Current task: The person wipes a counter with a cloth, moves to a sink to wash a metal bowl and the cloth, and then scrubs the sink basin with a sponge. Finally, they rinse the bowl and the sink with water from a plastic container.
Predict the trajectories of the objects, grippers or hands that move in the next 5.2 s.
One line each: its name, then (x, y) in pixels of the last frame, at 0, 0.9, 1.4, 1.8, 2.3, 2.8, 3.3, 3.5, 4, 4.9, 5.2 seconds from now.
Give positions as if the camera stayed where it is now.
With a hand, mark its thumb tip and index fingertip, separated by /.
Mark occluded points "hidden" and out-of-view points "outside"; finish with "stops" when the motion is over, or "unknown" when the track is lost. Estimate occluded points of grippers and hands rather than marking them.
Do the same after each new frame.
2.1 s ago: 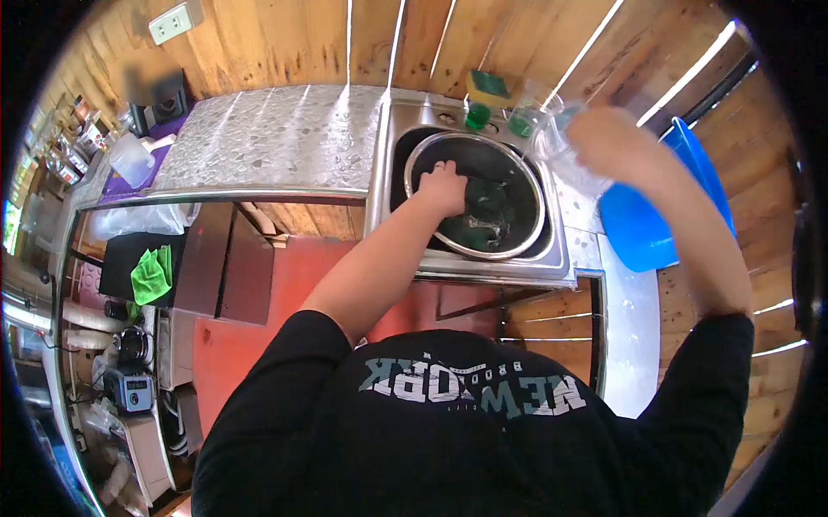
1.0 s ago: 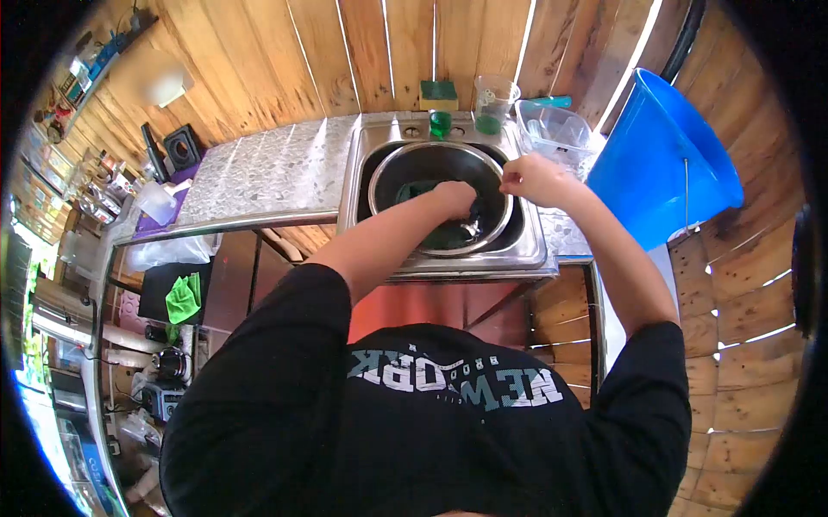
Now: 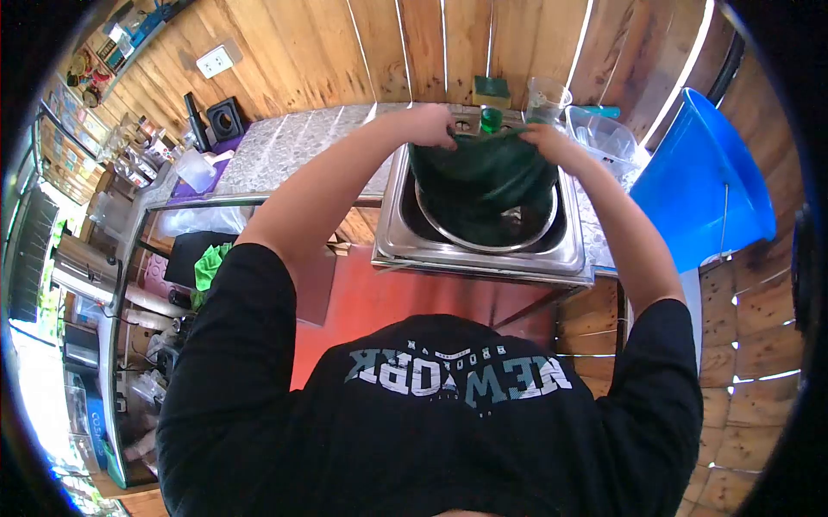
dark green cloth: (481, 181) (493, 177) (494, 207) (492, 207) (479, 213) (480, 209) (475, 206) (461, 200) (484, 209) (473, 218) (495, 214)
left hand: (452, 151)/(445, 134) (486, 139)/(480, 132) (425, 165)/(424, 157) (422, 163)/(424, 152) (419, 162)/(421, 150) (426, 162)/(426, 156) stops
right hand: (527, 147)/(517, 138) (525, 125)/(521, 125) (459, 232)/(447, 200) (456, 223)/(451, 202) (481, 237)/(479, 200) (475, 213)/(478, 186) (456, 218)/(450, 193) (452, 205)/(447, 181) (508, 185)/(505, 163) (440, 211)/(435, 201) (504, 176)/(501, 166)

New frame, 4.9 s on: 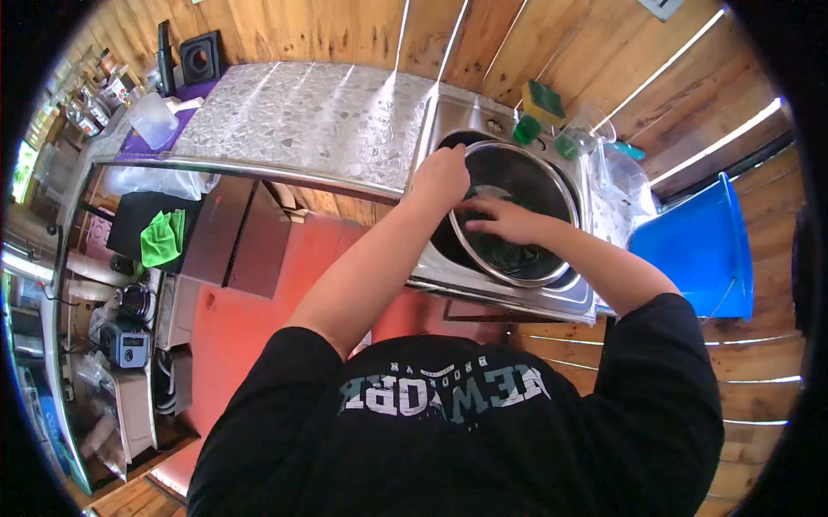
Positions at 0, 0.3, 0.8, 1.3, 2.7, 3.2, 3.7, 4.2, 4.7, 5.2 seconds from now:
dark green cloth: (502, 242) (511, 232) (503, 225) (503, 230) (511, 216) (521, 190) (522, 185) (503, 203) (513, 219) (582, 125)
left hand: (461, 162)/(458, 150) (462, 164)/(461, 151) (461, 163)/(459, 150) (460, 163)/(461, 150) (514, 261)/(513, 242) (560, 134)/(561, 137) (493, 103)/(505, 126) (522, 140)/(534, 160) (541, 194)/(537, 194) (527, 167)/(519, 152)
right hand: (469, 227)/(457, 210) (531, 194)/(527, 181) (484, 223)/(477, 190) (465, 227)/(466, 207) (548, 253)/(535, 231) (529, 223)/(534, 201) (567, 170)/(550, 171) (531, 151)/(537, 162) (530, 159)/(520, 163) (648, 84)/(632, 88)

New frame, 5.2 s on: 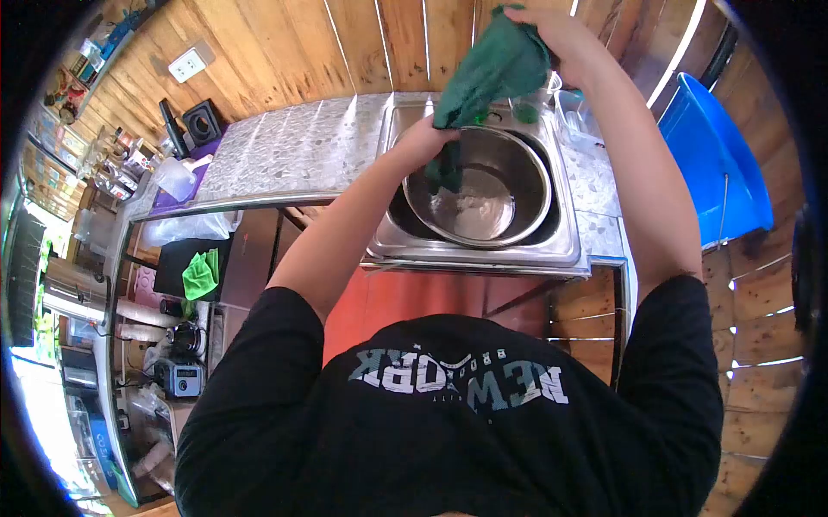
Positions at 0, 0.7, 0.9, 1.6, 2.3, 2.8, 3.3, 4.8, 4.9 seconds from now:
dark green cloth: (485, 80) (483, 169) (476, 108) (474, 169) (475, 191) (485, 126) (487, 150) stops
left hand: (462, 138)/(457, 128) (465, 157)/(464, 164) (445, 133)/(456, 153) (476, 136)/(496, 148) (473, 218)/(469, 176) (492, 170)/(491, 149) (499, 124)/(498, 110) (492, 110)/(505, 126) (484, 112)/(505, 128)
right hand: (508, 13)/(500, 25) (491, 134)/(491, 134) (492, 38)/(484, 48) (467, 137)/(483, 144) (491, 190)/(494, 183) (489, 69)/(484, 83) (516, 147)/(514, 141) (477, 150)/(465, 155) (477, 151)/(460, 156)

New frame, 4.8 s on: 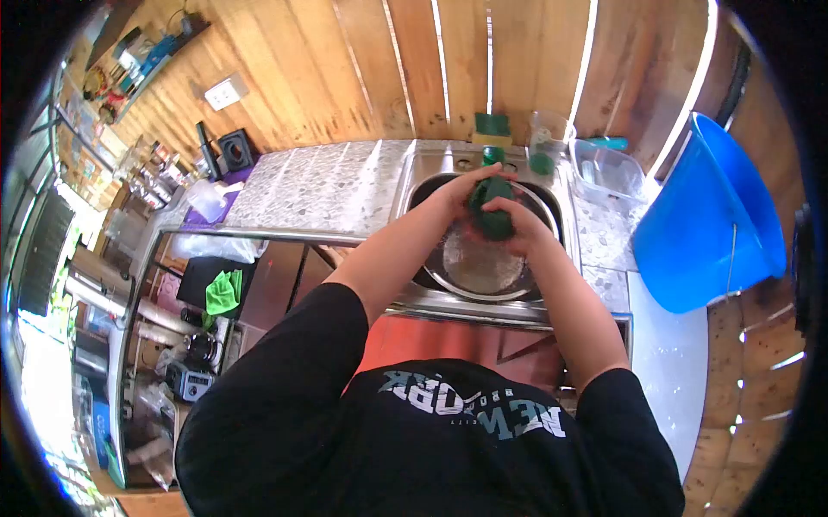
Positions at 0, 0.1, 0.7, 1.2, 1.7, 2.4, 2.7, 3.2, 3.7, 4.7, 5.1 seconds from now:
dark green cloth: (492, 208) (491, 208) (498, 202) (498, 207) (504, 208) (482, 220) (459, 230) (458, 224) (457, 228) stops
metal bowl: (492, 240) (492, 240) (492, 240) (492, 240) (492, 240) (492, 240) (492, 240) (499, 236) (489, 221) (503, 225) (483, 238)
left hand: (501, 165)/(514, 181) (492, 167)/(513, 183) (509, 192)/(502, 194) (512, 178)/(511, 173) (517, 185)/(510, 195) (498, 184)/(490, 191) (470, 185)/(471, 199) (445, 178)/(453, 188) (453, 184)/(459, 194) (453, 187)/(463, 191) (459, 190)/(467, 193)
right hand: (484, 205)/(475, 209) (483, 207)/(468, 211) (480, 226)/(486, 226) (484, 209)/(482, 209) (480, 228)/(485, 230) (469, 236)/(478, 228) (500, 254)/(498, 234) (553, 232)/(560, 234) (520, 166)/(532, 168) (565, 217)/(566, 219) (535, 246)/(555, 243)

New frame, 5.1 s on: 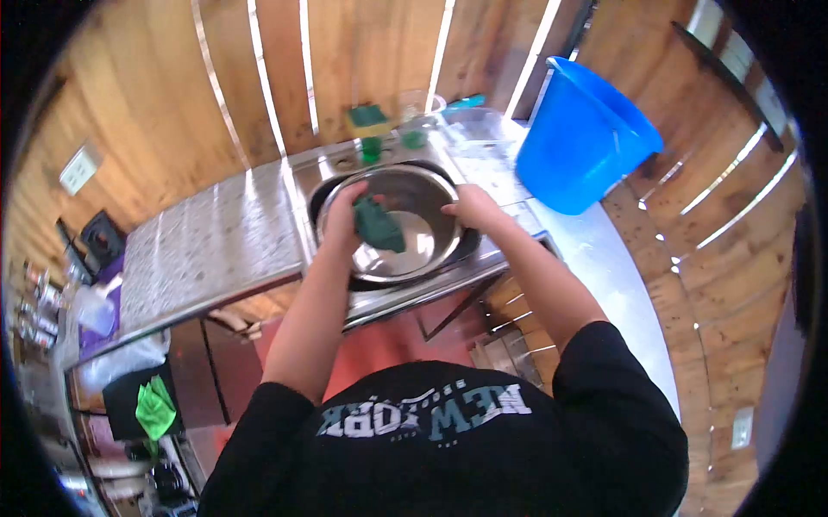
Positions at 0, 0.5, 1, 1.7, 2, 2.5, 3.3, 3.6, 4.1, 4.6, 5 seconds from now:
dark green cloth: (376, 224) (369, 220) (341, 203) (348, 207) (349, 206) (350, 209) (350, 210) (349, 208) (349, 208) (348, 208) (342, 204)
clear plastic container: hidden hidden hidden hidden (600, 76) (548, 50) (457, 169) (474, 142) (610, 43) hidden hidden
left hand: (363, 184)/(368, 185) (355, 178)/(358, 179) (305, 177)/(312, 170) (319, 174)/(322, 172) (321, 176)/(323, 174) (324, 178)/(329, 176) (323, 178)/(325, 177) (322, 178)/(323, 178) (321, 178)/(326, 175) (322, 178)/(324, 179) (312, 176)/(312, 177)
right hand: (443, 211)/(457, 202) (599, 100)/(599, 102) (607, 134)/(606, 142) (596, 117)/(595, 122) (623, 73)/(614, 71) (596, 44)/(585, 38) (499, 164)/(490, 170) (522, 109)/(512, 111) (642, 45)/(634, 41) (602, 106)/(604, 109) (419, 213)/(406, 216)

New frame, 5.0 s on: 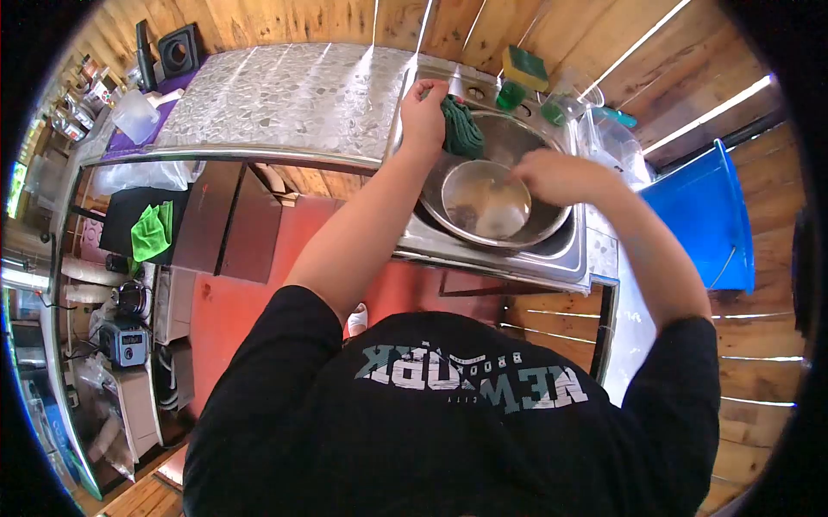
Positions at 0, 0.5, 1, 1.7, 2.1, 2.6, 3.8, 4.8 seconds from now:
dark green cloth: (461, 129) (461, 128) (462, 129) (465, 134) (469, 139) (455, 113) (511, 170) (536, 172)
metal bowl: (495, 181) (495, 181) (499, 180) (592, 162) (587, 162) (537, 170) (489, 182) (489, 182)
left hand: (445, 84)/(445, 85) (451, 88)/(448, 89) (449, 85)/(447, 86) (456, 88)/(456, 93) (460, 94)/(458, 100) (415, 79)/(425, 78) (513, 118)/(512, 115) (565, 176)/(542, 124)
right hand: (530, 187)/(514, 181) (509, 219)/(509, 214) (557, 168)/(554, 176) (610, 87)/(612, 89) (607, 85)/(609, 87) (611, 175)/(606, 177) (525, 175)/(525, 161) (558, 184)/(559, 155)

